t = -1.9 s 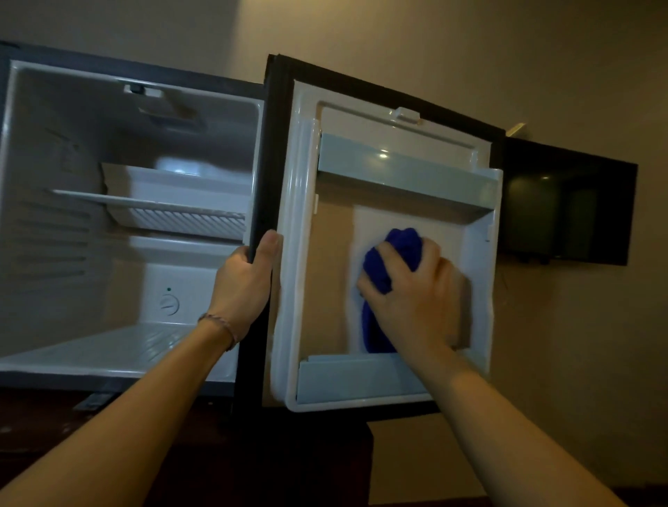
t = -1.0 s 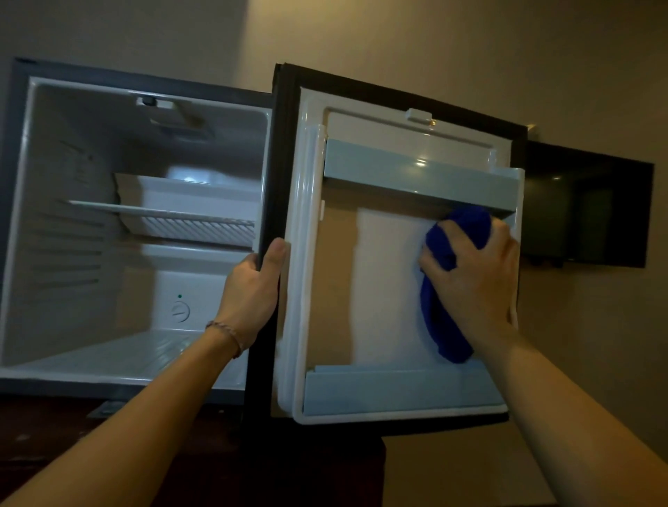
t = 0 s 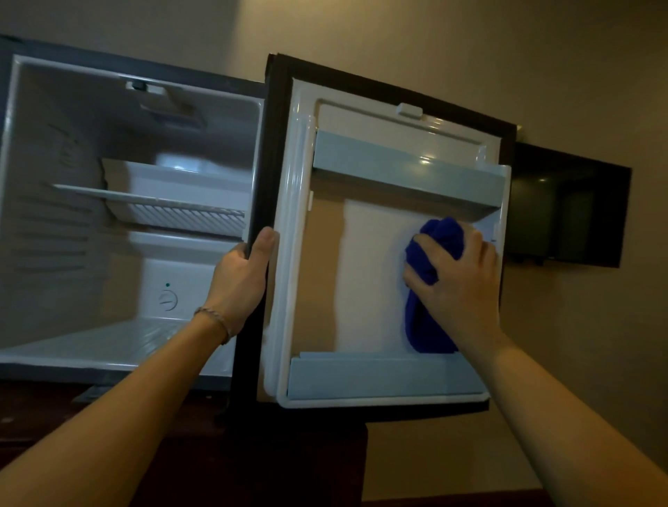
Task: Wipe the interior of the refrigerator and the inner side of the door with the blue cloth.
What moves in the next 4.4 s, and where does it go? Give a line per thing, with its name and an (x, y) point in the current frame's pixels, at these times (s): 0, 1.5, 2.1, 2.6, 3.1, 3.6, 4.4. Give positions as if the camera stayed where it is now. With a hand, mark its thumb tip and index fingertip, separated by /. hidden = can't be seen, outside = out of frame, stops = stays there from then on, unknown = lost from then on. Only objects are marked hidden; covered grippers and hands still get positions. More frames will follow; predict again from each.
blue cloth: (430, 280) (383, 298) (397, 267) (340, 393) (334, 399) (337, 418) (408, 428)
left hand: (269, 228)/(272, 265) (268, 227)/(272, 264) (263, 225)/(271, 264) (264, 226)/(272, 258) (264, 225)/(266, 251) (265, 227)/(268, 262) (262, 225)/(271, 264)
right hand: (410, 264)/(425, 236) (355, 304)/(366, 271) (363, 262)/(371, 208) (287, 350)/(298, 305) (275, 345)/(291, 308) (261, 381)/(311, 359) (318, 385)/(362, 362)

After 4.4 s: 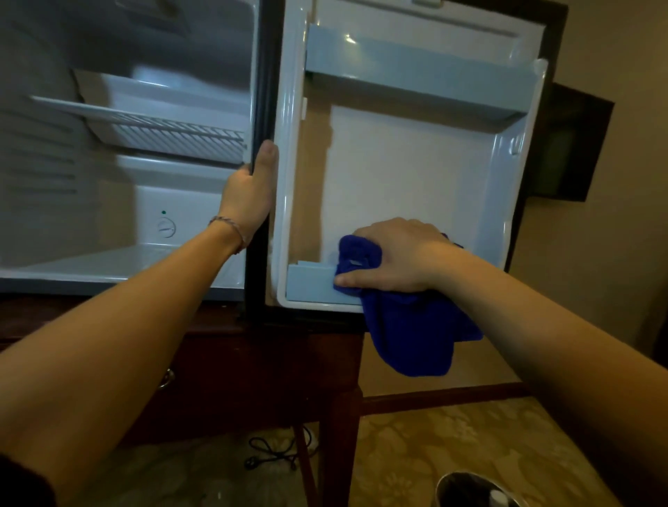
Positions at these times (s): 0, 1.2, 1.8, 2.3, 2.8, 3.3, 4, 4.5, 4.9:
blue cloth: (405, 308) (349, 308) (440, 317) (361, 310) (439, 310) (389, 312) (426, 319) (477, 263) (511, 249)
left hand: (270, 141)/(278, 183) (269, 141)/(274, 189) (264, 140)/(275, 188) (268, 140)/(274, 188) (268, 142)/(271, 188) (270, 143)/(271, 189) (369, 257)/(347, 276) (400, 231)/(369, 275) (422, 240)/(379, 286)
right hand: (332, 279)/(367, 263) (275, 275)/(314, 259) (387, 299)/(407, 274) (288, 278)/(321, 261) (385, 292)/(402, 265) (330, 279)/(347, 257) (375, 282)/(380, 237) (463, 196)/(501, 131) (491, 188)/(556, 136)

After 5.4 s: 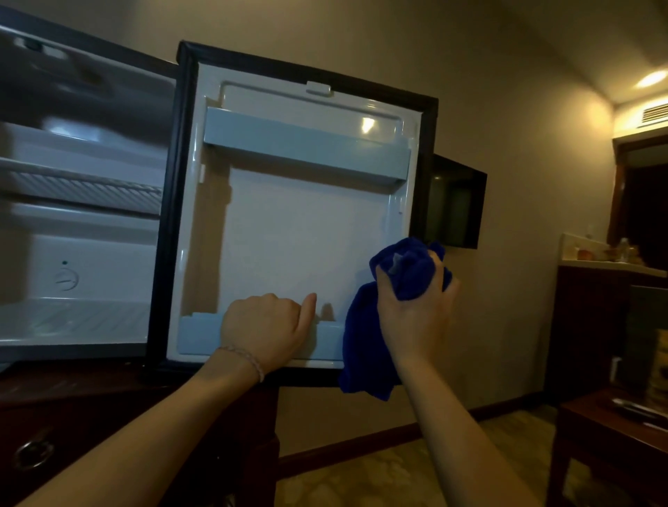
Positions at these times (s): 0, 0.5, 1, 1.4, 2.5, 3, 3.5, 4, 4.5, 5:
blue cloth: (380, 312) (395, 255) (388, 290) (387, 331) (386, 335) (396, 261) (385, 348) (386, 403) (399, 359) (401, 302)
left hand: (313, 299)/(294, 313) (307, 302)/(278, 334) (307, 312)/(280, 339) (312, 301)/(285, 333) (305, 299)/(282, 337) (305, 302)/(277, 340) (304, 306)/(277, 344) (310, 300)/(287, 323) (305, 304)/(279, 337) (306, 311)/(285, 337)
right hand: (381, 270)/(421, 254) (392, 191)/(428, 178) (382, 246)/(425, 223) (379, 297)/(419, 280) (379, 299)/(414, 273) (375, 224)/(422, 194) (378, 312)/(417, 288) (373, 357)/(398, 352) (386, 316)/(412, 305) (391, 251)/(409, 245)

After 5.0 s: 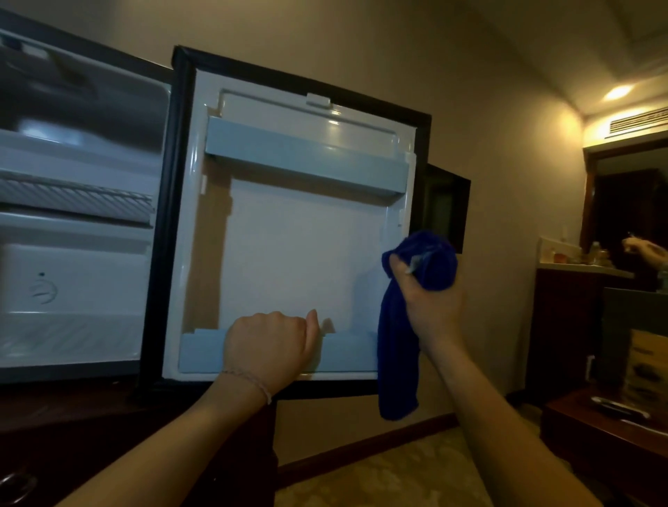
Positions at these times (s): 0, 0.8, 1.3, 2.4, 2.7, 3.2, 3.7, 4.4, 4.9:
blue cloth: (405, 314) (407, 254) (408, 148) (276, 122) (272, 116) (277, 129) (342, 149) (281, 140) (350, 155)
left hand: (309, 324)/(287, 352) (310, 335)/(292, 354) (259, 149)/(229, 167) (256, 64)/(243, 86) (255, 65)/(243, 87) (256, 66)/(243, 85) (257, 67)/(238, 97) (258, 64)/(239, 93) (258, 65)/(235, 91)
right hand: (394, 263)/(411, 257) (400, 210)/(408, 216) (391, 115)/(412, 117) (227, 93)/(256, 132) (240, 67)/(253, 135) (217, 88)/(262, 145) (298, 112)/(315, 165) (228, 109)/(255, 148) (298, 125)/(313, 158)

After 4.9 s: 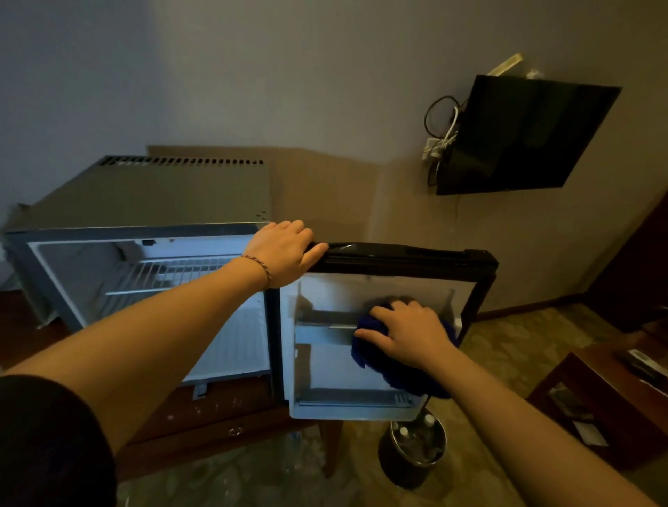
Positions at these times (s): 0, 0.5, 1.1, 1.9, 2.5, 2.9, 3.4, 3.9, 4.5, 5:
blue cloth: (397, 355) (374, 348) (368, 344) (443, 338) (439, 331) (433, 326) (429, 302) (403, 302) (331, 308) (331, 309)
left hand: (326, 242)/(307, 247) (327, 239)/(307, 245) (327, 240)/(308, 244) (342, 240)/(312, 252) (383, 235)/(357, 252) (384, 232)/(358, 249) (381, 233)/(357, 251) (377, 230)/(359, 249) (373, 226)/(359, 243) (337, 233)/(327, 242)
right hand: (359, 327)/(372, 316) (341, 323)/(353, 311) (331, 328)/(344, 315) (454, 296)/(460, 290) (452, 285)/(463, 283) (452, 287)/(450, 294) (438, 278)/(447, 272) (421, 258)/(427, 265) (345, 269)/(353, 276) (358, 259)/(365, 267)

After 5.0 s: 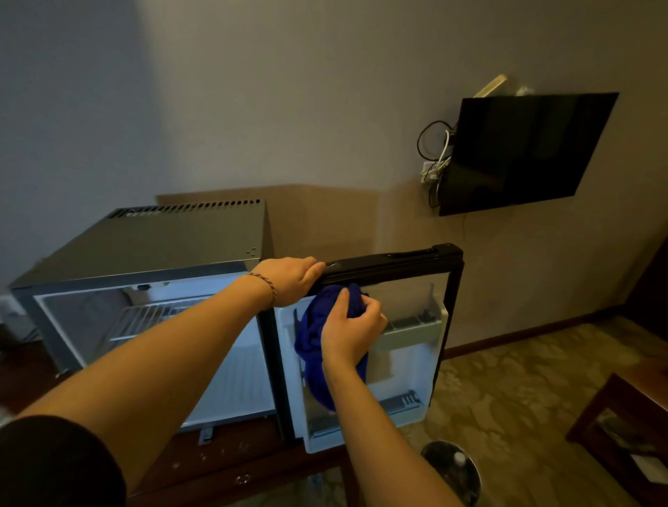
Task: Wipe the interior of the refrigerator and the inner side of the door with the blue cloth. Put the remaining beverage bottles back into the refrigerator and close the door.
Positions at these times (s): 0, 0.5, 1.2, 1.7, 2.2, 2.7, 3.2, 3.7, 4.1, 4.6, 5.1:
blue cloth: (322, 343) (360, 320) (337, 334) (368, 320) (313, 348) (392, 340) (392, 334) (196, 366) outside outside (13, 377)
left hand: (323, 264)/(316, 274) (321, 262)/(307, 275) (320, 260)/(304, 274) (322, 261)/(306, 275) (321, 264)/(309, 276) (321, 265)/(307, 277) (317, 267)/(310, 276) (91, 355)/(98, 345) outside outside outside
right hand: (345, 289)/(354, 297) (385, 275)/(390, 285) (366, 277)/(370, 286) (390, 275)/(395, 285) (335, 292)/(344, 298) (418, 284)/(424, 293) (399, 276)/(409, 278) (168, 314)/(180, 310) outside outside outside/(3, 358)

